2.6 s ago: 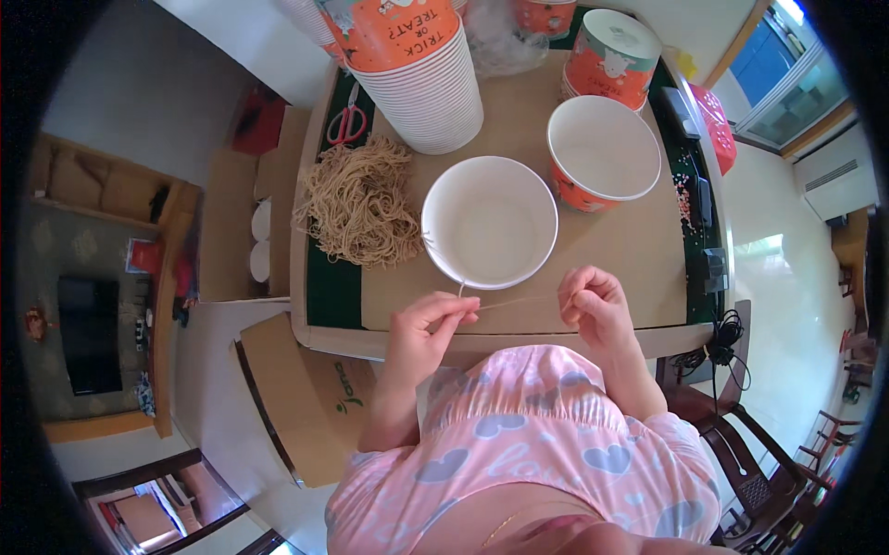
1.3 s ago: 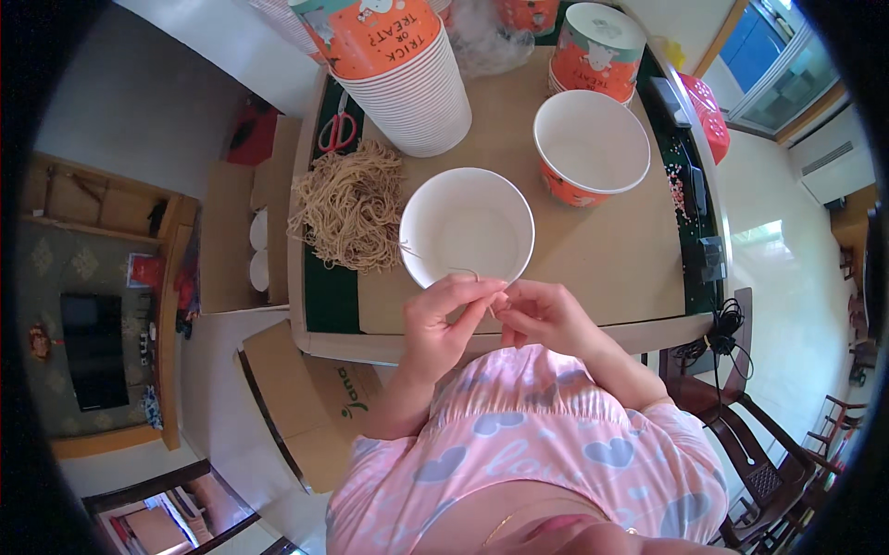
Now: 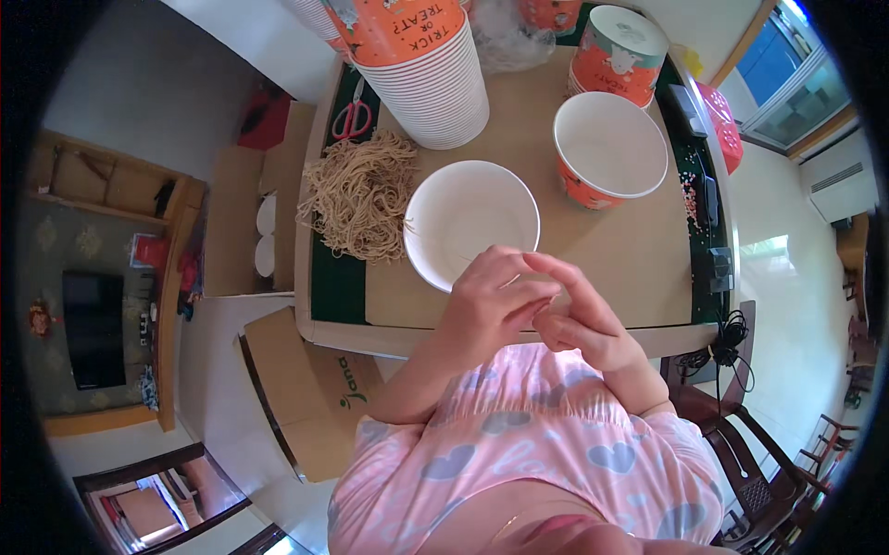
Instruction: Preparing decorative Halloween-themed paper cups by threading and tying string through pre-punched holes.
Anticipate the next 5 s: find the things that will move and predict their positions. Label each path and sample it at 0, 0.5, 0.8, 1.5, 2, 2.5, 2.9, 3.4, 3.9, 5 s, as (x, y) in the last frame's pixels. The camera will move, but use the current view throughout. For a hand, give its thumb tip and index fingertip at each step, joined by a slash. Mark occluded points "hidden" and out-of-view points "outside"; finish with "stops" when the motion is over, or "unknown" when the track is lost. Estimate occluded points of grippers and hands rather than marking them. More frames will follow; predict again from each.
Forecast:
piece of tan twine: (528, 284) (542, 287) (537, 268) (538, 276) (536, 272) (507, 273) (491, 261) (489, 266) (499, 292) (508, 288)
left hand: (533, 291)/(548, 271) (531, 293)/(540, 280) (526, 274)/(529, 256) (530, 275)/(528, 269) (531, 270)/(529, 264) (511, 245)/(516, 230) (495, 258)/(498, 236) (499, 269)/(506, 230) (508, 253)/(510, 248) (509, 250)/(509, 232)
right hand: (546, 326)/(526, 253) (557, 311)/(544, 254) (557, 274)/(560, 270) (542, 279)/(549, 274) (543, 277)/(548, 271) (535, 247)/(536, 243) (524, 254)/(528, 249) (522, 247)/(524, 240) (521, 252)/(522, 246) (547, 232)/(534, 224)

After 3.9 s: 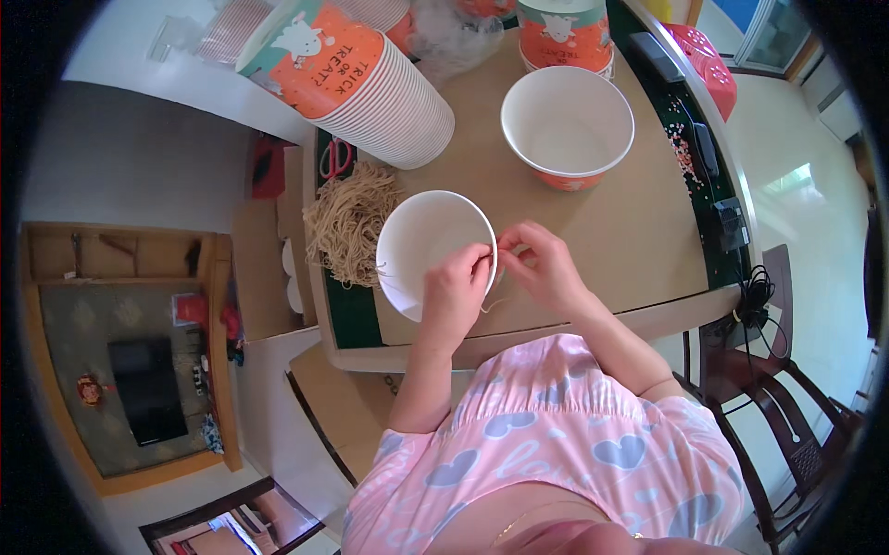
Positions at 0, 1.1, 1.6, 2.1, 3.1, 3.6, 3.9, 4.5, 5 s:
piece of tan twine: (486, 298) (491, 294) (478, 299) (468, 298) (467, 296) (458, 290) stops
left hand: (486, 258)/(488, 253) (486, 256)/(481, 239) (460, 242)/(460, 241) (453, 256)/(445, 239) (433, 265)/(428, 260) (398, 257)/(399, 259) (417, 246)/(427, 272) (412, 250)/(421, 258) (422, 246)/(427, 261)
right hand: (502, 255)/(501, 248) (518, 231)/(502, 226) (487, 243)/(483, 234) (474, 248)/(474, 241) (476, 248)/(469, 233) (454, 252)/(457, 249) (450, 255)/(450, 250) (450, 252)/(448, 245) (446, 244)/(443, 241)

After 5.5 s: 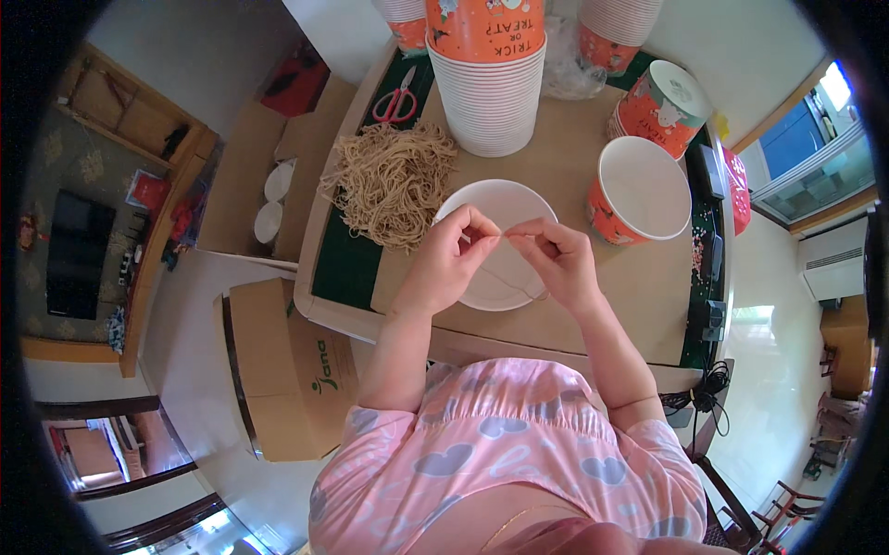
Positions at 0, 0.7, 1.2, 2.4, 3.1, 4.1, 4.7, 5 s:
orange Halloween paper cup: (497, 243) (496, 241) (490, 227) (503, 250) (501, 250) (501, 250) (500, 244) (501, 243)
piece of tan twine: (510, 284) (543, 255) (508, 281) (541, 297) (498, 268) (536, 279) stops
left hand: (497, 240)/(493, 238) (533, 304)/(526, 288) (481, 261)/(484, 239) (530, 316)/(527, 308) (538, 289)/(533, 286) (538, 287)/(531, 285) (522, 297)/(535, 290) (531, 290)/(531, 286)
right hand: (513, 243)/(510, 235) (532, 219)/(530, 212) (536, 263)/(534, 256) (549, 286)/(554, 281) (557, 276)/(555, 260) (549, 280)/(550, 273) (544, 274)/(551, 270) (543, 274)/(548, 272)

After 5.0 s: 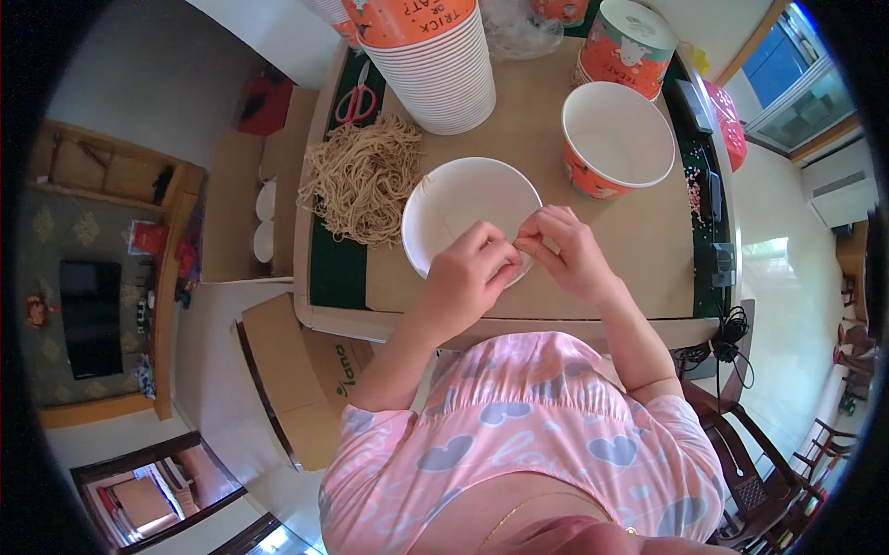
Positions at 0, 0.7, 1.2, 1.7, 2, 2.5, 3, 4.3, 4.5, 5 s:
orange Halloween paper cup: (471, 221) (456, 230) (453, 228) (455, 228) (454, 228) (453, 228) (455, 231) (460, 237) stops
piece of tan twine: (518, 250) (498, 239) (490, 247) (487, 249) (488, 248) (473, 251) (475, 247) (477, 252) (475, 252) (490, 255)
left hand: (512, 264)/(510, 260) (489, 233)/(493, 247) (481, 253)/(483, 250) (478, 252)/(482, 240) (476, 252)/(481, 243) (466, 250)/(468, 241) (466, 250)/(470, 242) (462, 249)/(462, 245) (460, 246)/(458, 243) (476, 265)/(473, 260)
right hand: (522, 245)/(527, 241) (501, 250)/(508, 242) (504, 257)/(500, 238) (497, 254)/(504, 250) (494, 254)/(504, 250) (487, 260)/(492, 251) (484, 258)/(489, 250) (490, 259)/(495, 256) (490, 261)/(495, 258) (504, 258)/(512, 253)

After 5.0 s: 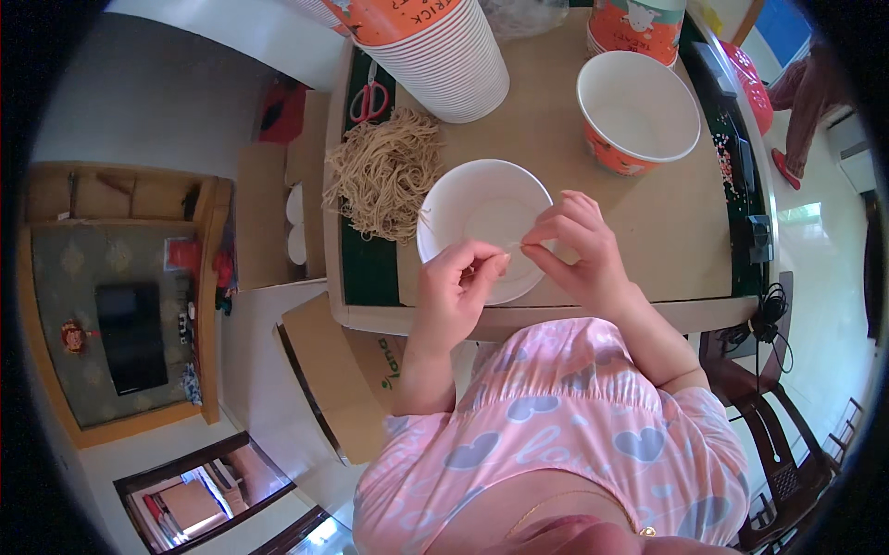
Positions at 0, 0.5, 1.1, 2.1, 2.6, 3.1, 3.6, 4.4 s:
orange Halloween paper cup: (486, 229) (493, 234) (503, 233) (587, 3) outside (638, 8) stops
orange Halloween paper cup: (636, 112) (636, 112) (636, 112) (636, 112) (636, 112) (636, 112) (625, 114) (573, 137)
piece of tan twine: (514, 247) (497, 229) (490, 181) hidden hidden hidden hidden hidden
left hand: (501, 258)/(497, 253) (449, 222)/(463, 234) (429, 201)/(431, 200) (288, 404)/(259, 395) outside outside (306, 387)/(302, 370) (515, 214)/(511, 205)
right hand: (529, 249)/(536, 244) (564, 256)/(570, 243) (560, 177)/(560, 179) outside outside (716, 54)/(713, 31) (677, 100)/(669, 78) (653, 212)/(646, 197)

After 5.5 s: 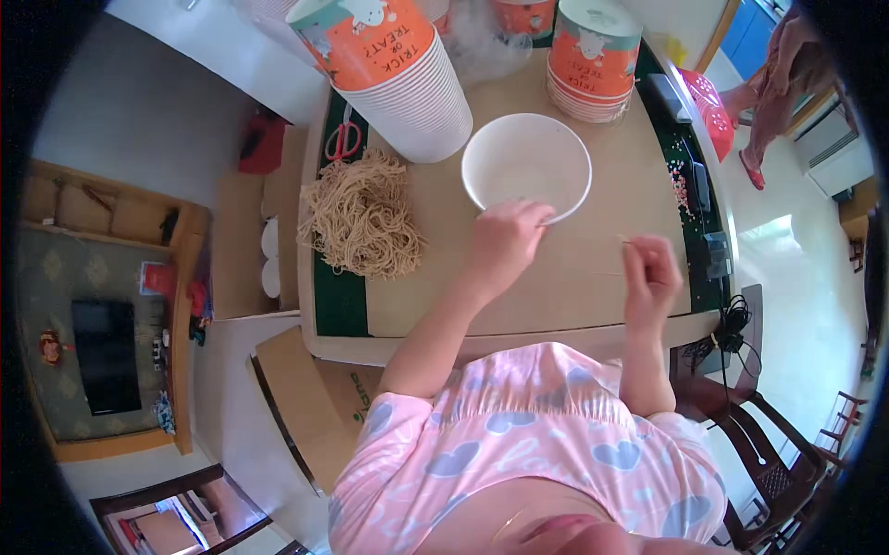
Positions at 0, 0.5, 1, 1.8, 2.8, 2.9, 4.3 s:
orange Halloween paper cup: (526, 169) (494, 186) (475, 184) (466, 189) (478, 181) (478, 182) (467, 187)
piece of tan twine: (621, 264) (670, 279) (650, 261) (634, 259) stops
left hand: (542, 225)/(546, 212) (530, 211)/(531, 188) (466, 237)/(469, 221) (512, 220)/(510, 202) (521, 218)/(520, 200) (521, 218)/(521, 200) (512, 228)/(509, 207)
right hand: (625, 244)/(629, 243) (584, 224)/(586, 219) (555, 208)/(556, 204) (522, 239)/(529, 229) (527, 238)/(536, 234) (528, 237)/(537, 234) (535, 231)/(540, 233)

